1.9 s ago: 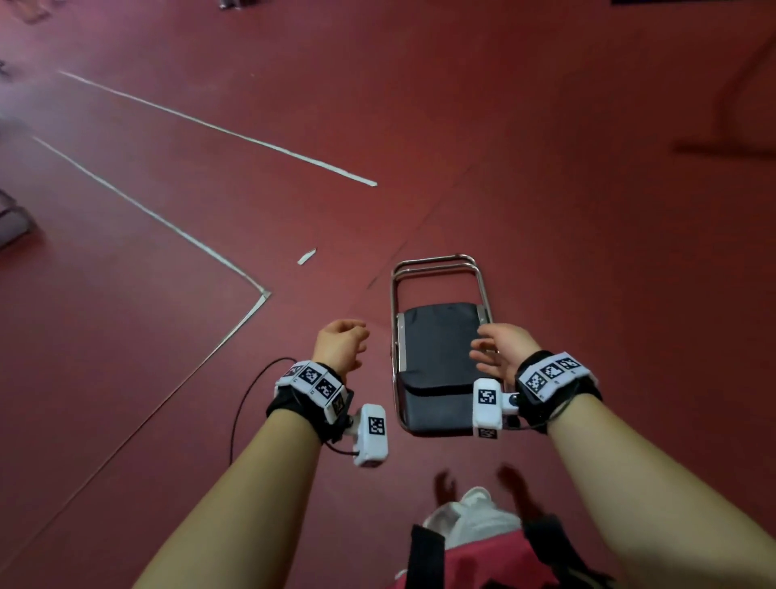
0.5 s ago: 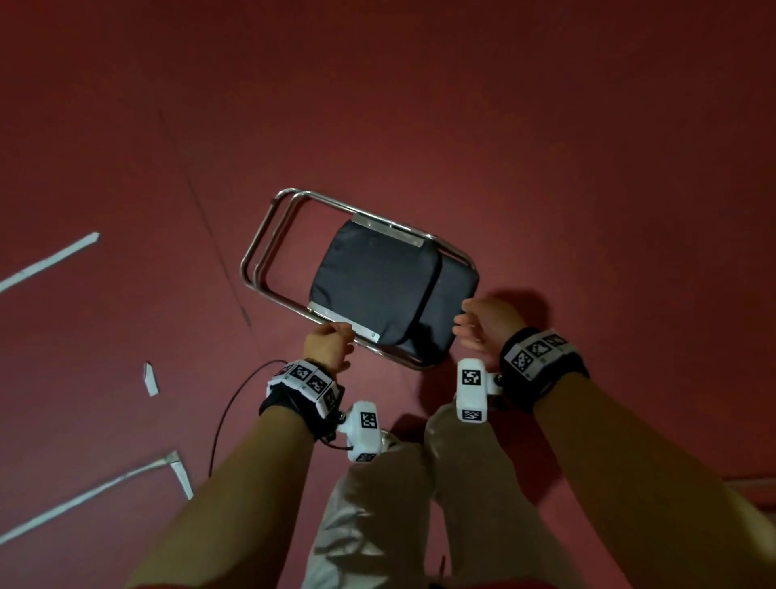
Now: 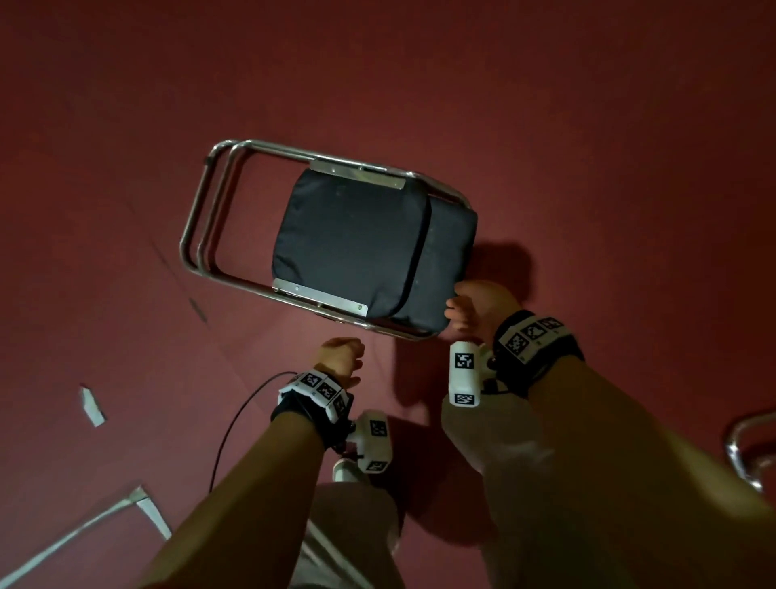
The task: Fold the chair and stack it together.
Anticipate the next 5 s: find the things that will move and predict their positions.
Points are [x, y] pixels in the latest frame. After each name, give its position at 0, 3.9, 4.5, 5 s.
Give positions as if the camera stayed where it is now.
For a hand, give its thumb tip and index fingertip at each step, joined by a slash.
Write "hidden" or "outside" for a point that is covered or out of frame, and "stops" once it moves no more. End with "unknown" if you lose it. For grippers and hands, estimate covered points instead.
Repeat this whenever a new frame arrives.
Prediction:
black folding chair with scuffed backrest: [337, 239] [331, 256] [355, 275] [389, 284]
left hand: [361, 345]/[365, 341] [301, 354]/[296, 357] [305, 400]/[298, 394] [320, 423]/[317, 423]
right hand: [456, 298]/[460, 297] [413, 278]/[396, 270] unknown

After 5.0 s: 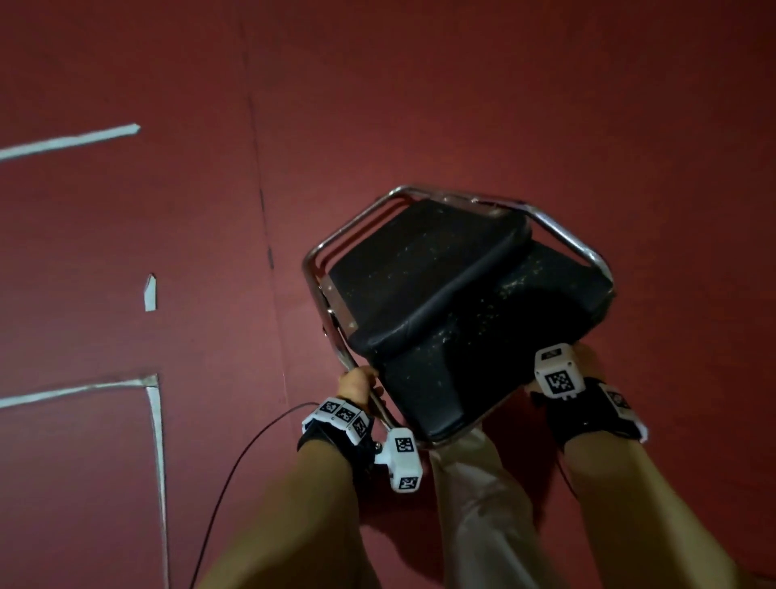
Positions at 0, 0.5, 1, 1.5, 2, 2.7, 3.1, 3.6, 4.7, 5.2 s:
black folding chair with scuffed backrest: [451, 304] [514, 252] [449, 209] [375, 165] [429, 172] [431, 107] [402, 85] [341, 90] [490, 54] outside
left hand: [377, 375]/[376, 373] [411, 350]/[411, 356] [333, 304]/[338, 304] [247, 111]/[266, 128] outside [556, 17]/[608, 72] [509, 32]/[549, 42] [462, 9]/[520, 17] outside outside

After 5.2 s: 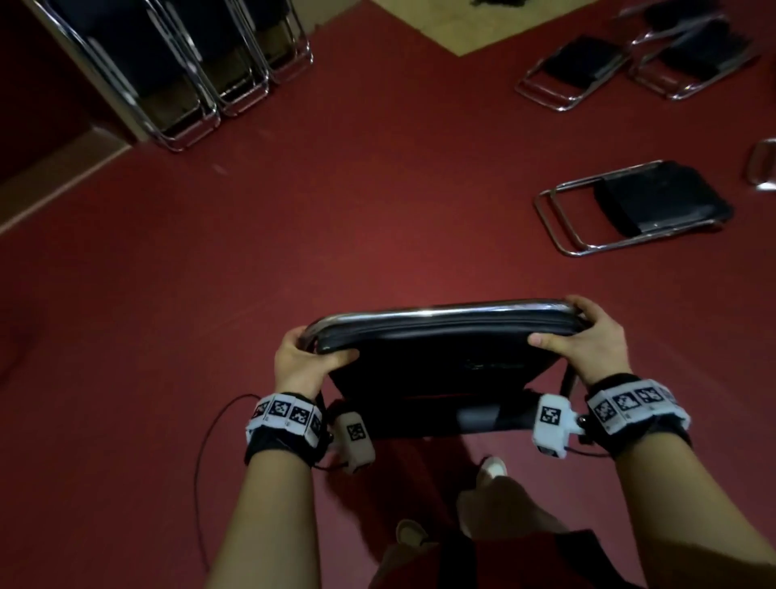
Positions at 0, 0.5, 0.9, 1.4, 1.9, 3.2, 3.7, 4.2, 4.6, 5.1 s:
black folding chair with scuffed backrest: [443, 376] [378, 188] [325, 112] [265, 39] outside outside outside outside outside outside
left hand: [351, 350]/[317, 330] [290, 177]/[253, 176] [252, 104]/[222, 109] [211, 31]/[184, 34] outside/[158, 2] outside outside outside outside outside/[67, 1]
right hand: [527, 337]/[557, 300] [436, 133]/[454, 108] [372, 66]/[389, 48] [314, 15]/[330, 2] outside outside outside outside outside outside

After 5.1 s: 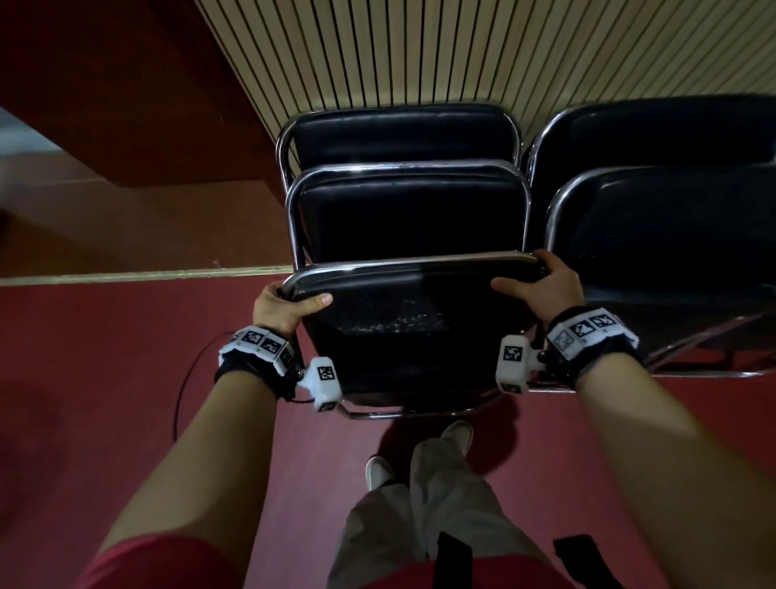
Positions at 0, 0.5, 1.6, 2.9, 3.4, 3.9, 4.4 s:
black folding chair with scuffed backrest: [415, 340] [418, 330] [391, 343] hidden hidden hidden hidden
left hand: [328, 296]/[304, 287] [328, 301]/[293, 310] [379, 307]/[383, 311] unknown
right hand: [493, 279]/[531, 252] [503, 292]/[531, 287] [544, 360]/[552, 364] unknown

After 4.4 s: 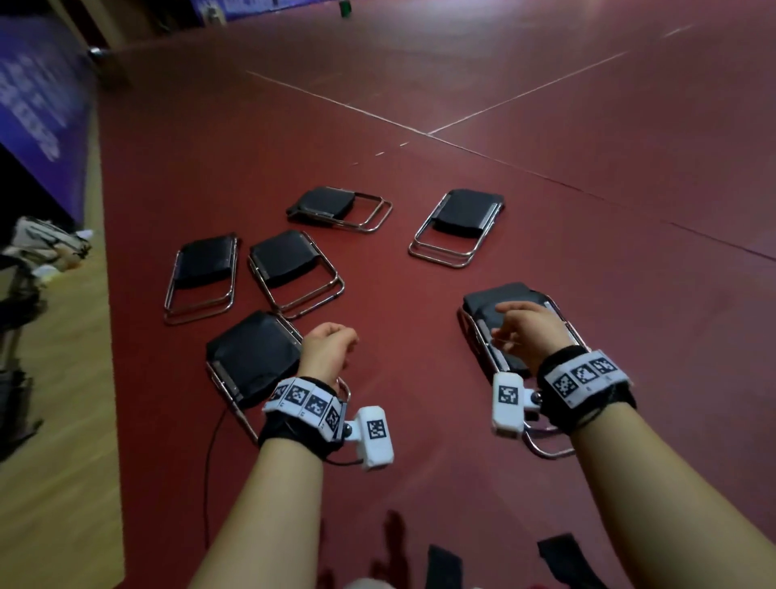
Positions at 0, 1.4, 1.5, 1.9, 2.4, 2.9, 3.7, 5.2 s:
left hand: [352, 337]/[352, 334] [429, 133]/[429, 128] [439, 131]/[438, 126] [479, 123]/[478, 117] [528, 152]/[528, 147] [517, 194]/[516, 190] [496, 273]/[492, 275] [490, 285]/[488, 284]
right hand: [504, 327]/[491, 310] [489, 147]/[488, 138] [495, 148]/[496, 140] [513, 144]/[519, 137] [526, 180]/[534, 175] [504, 214]/[505, 211] [478, 294]/[482, 294] [465, 312]/[465, 305]

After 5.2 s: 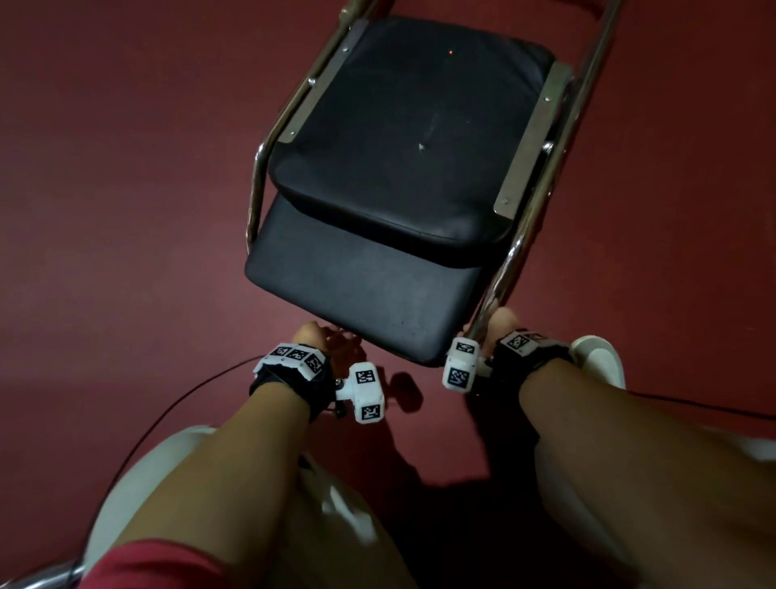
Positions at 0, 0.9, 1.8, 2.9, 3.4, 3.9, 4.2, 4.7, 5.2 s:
black folding chair with chrome frame: [412, 164] [404, 129] [397, 110] outside outside hidden outside hidden outside
left hand: [325, 330]/[338, 330] [336, 273]/[351, 259] [302, 233]/[363, 217] unknown
right hand: [486, 307]/[473, 319] [491, 245]/[481, 255] [544, 151]/[528, 204] unknown

